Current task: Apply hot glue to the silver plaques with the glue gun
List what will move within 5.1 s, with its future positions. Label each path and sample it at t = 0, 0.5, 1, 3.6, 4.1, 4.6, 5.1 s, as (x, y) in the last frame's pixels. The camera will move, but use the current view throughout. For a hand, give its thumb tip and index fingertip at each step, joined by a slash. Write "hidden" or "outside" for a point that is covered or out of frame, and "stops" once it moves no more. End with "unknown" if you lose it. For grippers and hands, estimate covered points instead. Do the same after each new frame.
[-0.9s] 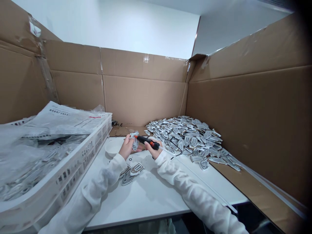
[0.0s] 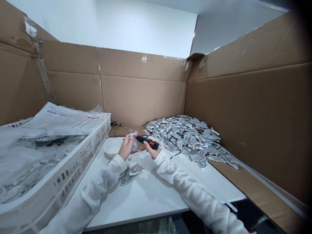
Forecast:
black and orange hot glue gun: (148, 142) (148, 142) (155, 135) (203, 137) (202, 137) (201, 137) (181, 128)
silver shield-shaped plaque: (136, 169) (136, 169) (136, 169) (136, 169) (136, 169) (136, 169) (138, 162)
left hand: (135, 138)/(135, 137) (135, 138)/(134, 137) (137, 138)/(134, 140) (120, 138)/(119, 141) (119, 137)/(117, 141) (137, 149)/(137, 152) (142, 167)/(141, 167)
right hand: (144, 142)/(143, 144) (143, 142)/(143, 145) (148, 137)/(150, 140) (201, 133)/(205, 135) unknown

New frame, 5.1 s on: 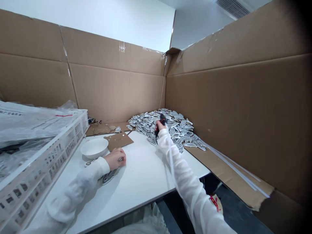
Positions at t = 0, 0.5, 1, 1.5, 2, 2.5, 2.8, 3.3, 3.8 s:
black and orange hot glue gun: (162, 122) (133, 140) (131, 139) (135, 129) (133, 130) (134, 129) (135, 129) (129, 136) (129, 137)
silver shield-shaped plaque: (120, 159) (125, 146) (125, 144) (125, 142) (124, 145) (124, 144) (124, 143) (114, 136) (114, 135)
left hand: (125, 163)/(124, 164) (125, 145)/(127, 147) (123, 144)/(126, 145) (121, 138)/(121, 140) (124, 141)/(123, 143) (124, 142)/(123, 144) (125, 141)/(123, 138) (117, 139)/(117, 136) (117, 138)/(116, 136)
right hand: (156, 122)/(157, 123) (124, 140)/(125, 143) (121, 143)/(123, 142) (126, 137)/(130, 134) (124, 138)/(129, 137) (125, 137)/(130, 136) (125, 137)/(128, 135) (124, 135)/(125, 144) (124, 136)/(126, 147)

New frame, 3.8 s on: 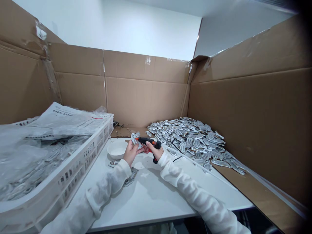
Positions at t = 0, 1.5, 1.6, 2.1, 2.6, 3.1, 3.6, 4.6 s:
black and orange hot glue gun: (150, 143) (150, 143) (150, 143) (150, 143) (150, 143) (161, 135) (153, 142) (150, 144)
right hand: (146, 141)/(147, 152) (146, 142)/(146, 151) (146, 142)/(146, 151) (146, 142)/(146, 150) (146, 141)/(146, 149) (159, 132)/(156, 139) (150, 140)/(149, 148) (148, 142)/(148, 150)

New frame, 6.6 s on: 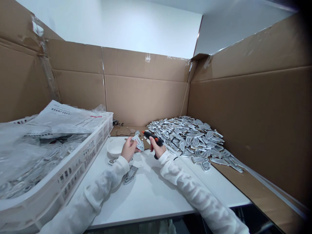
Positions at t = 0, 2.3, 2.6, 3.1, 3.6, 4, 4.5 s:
black and orange hot glue gun: (154, 138) (147, 143) (144, 143) (134, 161) (147, 140) (152, 138) (151, 139)
silver shield-shaped plaque: (131, 175) (131, 175) (131, 175) (131, 175) (135, 149) (141, 138) (139, 139)
left hand: (137, 140)/(137, 138) (120, 139)/(121, 140) (121, 139)/(121, 140) (115, 134)/(114, 135) (115, 128)/(113, 129) (142, 141)/(139, 143) (141, 141)/(138, 144)
right hand: (150, 137)/(151, 147) (143, 149)/(146, 146) (138, 151)/(141, 147) (134, 173)/(134, 164) (139, 150)/(144, 147) (143, 141)/(147, 141) (142, 143)/(143, 139)

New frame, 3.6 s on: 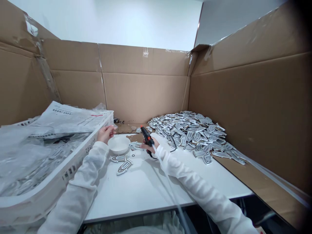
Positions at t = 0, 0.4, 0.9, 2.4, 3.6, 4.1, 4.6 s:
silver shield-shaped plaque: (136, 146) (141, 134) (139, 135) (138, 136) (134, 133) stops
left hand: (115, 126)/(114, 127) (143, 137)/(139, 139) (141, 138)/(139, 140) (140, 140)/(135, 143) (141, 136)/(137, 134) stops
right hand: (140, 146)/(144, 143) (143, 138)/(147, 138) (143, 139)/(144, 135) (142, 140)/(145, 139) (145, 135)/(144, 144) (146, 135)/(145, 144) (147, 134)/(147, 145)

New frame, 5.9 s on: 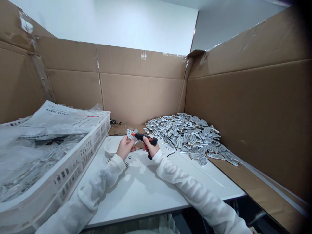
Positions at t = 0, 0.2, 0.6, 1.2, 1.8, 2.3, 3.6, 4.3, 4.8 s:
black and orange hot glue gun: (146, 138) (147, 138) (155, 134) (144, 141) (145, 141) (145, 140) (149, 137) (172, 119) (144, 136)
silver shield-shaped plaque: (132, 135) (132, 136) (135, 136) (132, 140) (133, 140) (133, 140) (133, 138) (165, 115) hidden
left hand: (138, 138)/(135, 136) (137, 139)/(133, 137) (133, 138)/(133, 139) (130, 138)/(131, 136) (132, 138)/(132, 136) (131, 138)/(132, 136) (132, 137)/(130, 137) (117, 147)/(116, 148) (119, 143)/(115, 145)
right hand: (144, 136)/(144, 148) (144, 136)/(145, 147) (153, 129)/(149, 139) (142, 140)/(141, 144) (142, 140)/(143, 146) (142, 140)/(145, 147) (142, 141)/(142, 142) (165, 114)/(165, 117) (138, 140)/(139, 142)

